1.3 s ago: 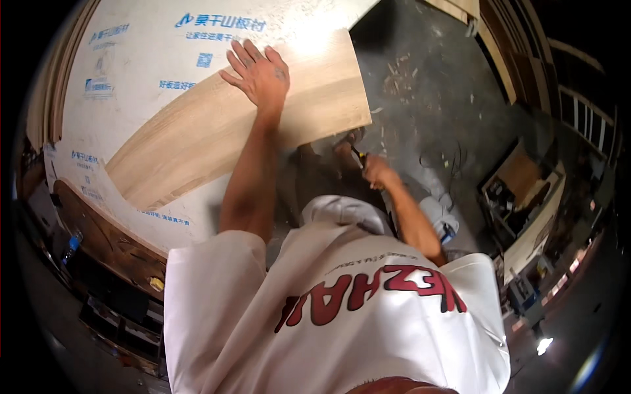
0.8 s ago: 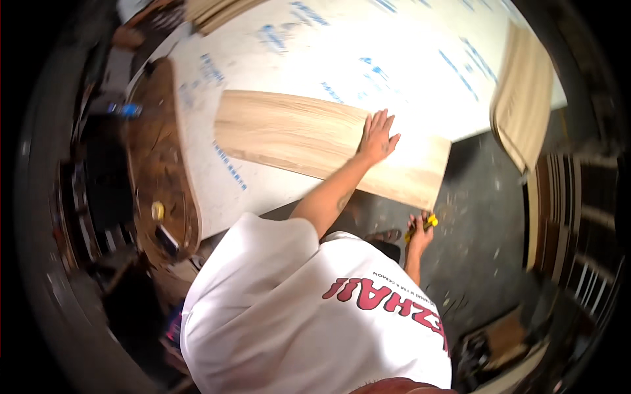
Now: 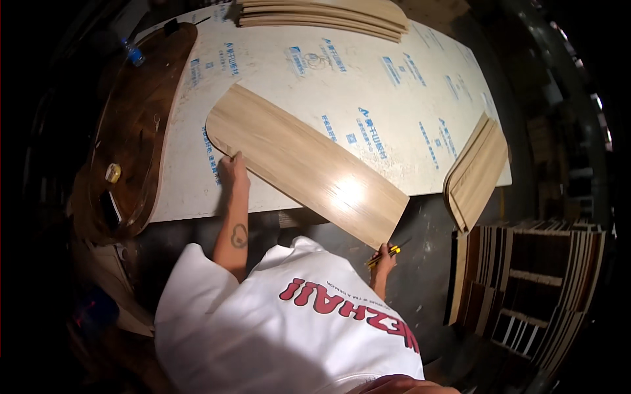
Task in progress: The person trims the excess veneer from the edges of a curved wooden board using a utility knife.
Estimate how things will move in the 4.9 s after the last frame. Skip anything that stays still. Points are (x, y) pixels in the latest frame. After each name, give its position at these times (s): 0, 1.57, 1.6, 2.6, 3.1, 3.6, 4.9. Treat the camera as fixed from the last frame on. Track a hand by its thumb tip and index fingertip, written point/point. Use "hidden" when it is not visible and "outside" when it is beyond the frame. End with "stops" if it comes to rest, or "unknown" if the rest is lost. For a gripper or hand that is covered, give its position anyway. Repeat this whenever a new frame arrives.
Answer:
light wooden board with a rounded corner: (306, 165) (362, 192) (354, 186) (306, 147) (298, 157) (289, 170) hidden
yellow and black utility knife: (388, 253) (371, 303) (363, 295) (246, 274) (228, 261) (226, 253) (241, 244)
left hand: (241, 151)/(236, 152) (396, 158)/(394, 139) (395, 160)/(393, 141) (276, 169)/(282, 150) (279, 177)/(287, 156) (280, 179)/(287, 158) unknown
right hand: (386, 245)/(389, 244) (361, 290)/(359, 290) (356, 287)/(354, 288) (242, 266)/(243, 264) (220, 264)/(237, 264) (218, 257)/(230, 256) (235, 250)/(245, 247)

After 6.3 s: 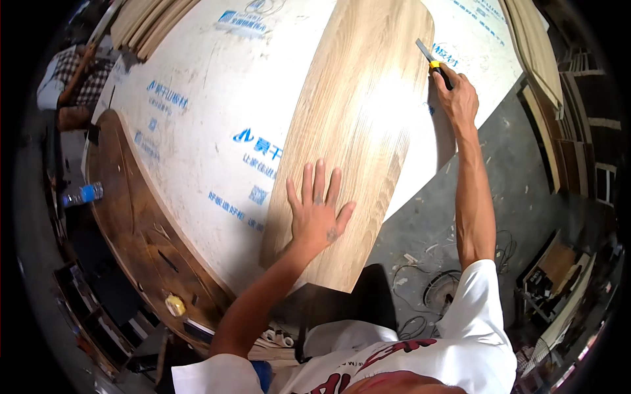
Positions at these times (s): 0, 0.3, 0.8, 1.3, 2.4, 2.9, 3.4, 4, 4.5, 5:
light wooden board with a rounded corner: (353, 123) (358, 100) (365, 65) (379, 52) (373, 45) (370, 49) (368, 86) (431, 119) (425, 121) (422, 125)
yellow and black utility knife: (437, 68) (440, 43) (434, 31) (438, 38) (413, 0) outside (507, 91) (489, 202) (507, 169) (515, 111)
left hand: (349, 205)/(335, 170) (349, 210)/(334, 175) (357, 102)/(346, 72) (368, 10)/outside (373, 11)/outside (374, 11)/outside (392, 20)/(362, 1) (413, 97)/(406, 68) (389, 132)/(382, 103) (393, 130)/(385, 101)
right hand: (435, 74)/(441, 66) (441, 49)/(444, 42) (438, 40)/(437, 30) (443, 49)/(443, 34) (421, 5)/outside outside (510, 89)/(499, 97) (491, 194)/(488, 194) (513, 163)/(508, 152) (513, 120)/(515, 110)

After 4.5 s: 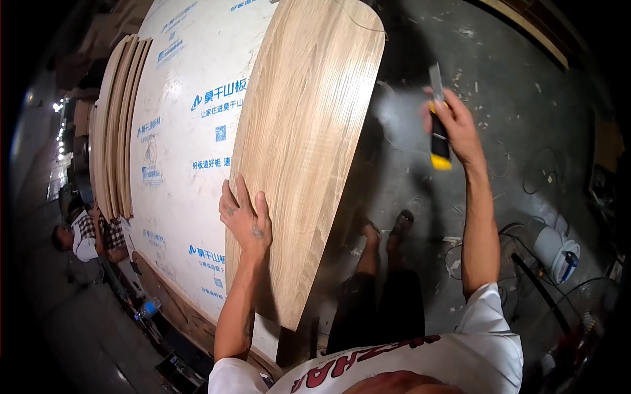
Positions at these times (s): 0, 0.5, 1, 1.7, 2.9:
light wooden board with a rounded corner: (301, 148) (295, 157) (288, 205) (302, 236) (291, 228)
yellow and black utility knife: (439, 118) (385, 37) (364, 190) (330, 326) (381, 238)
left hand: (260, 196)/(239, 177) (259, 194)/(236, 177) (263, 192)/(238, 174) (266, 178)/(240, 161) (264, 182)/(237, 166)
right hand: (440, 105)/(427, 93) (392, 49)/(384, 36) unknown

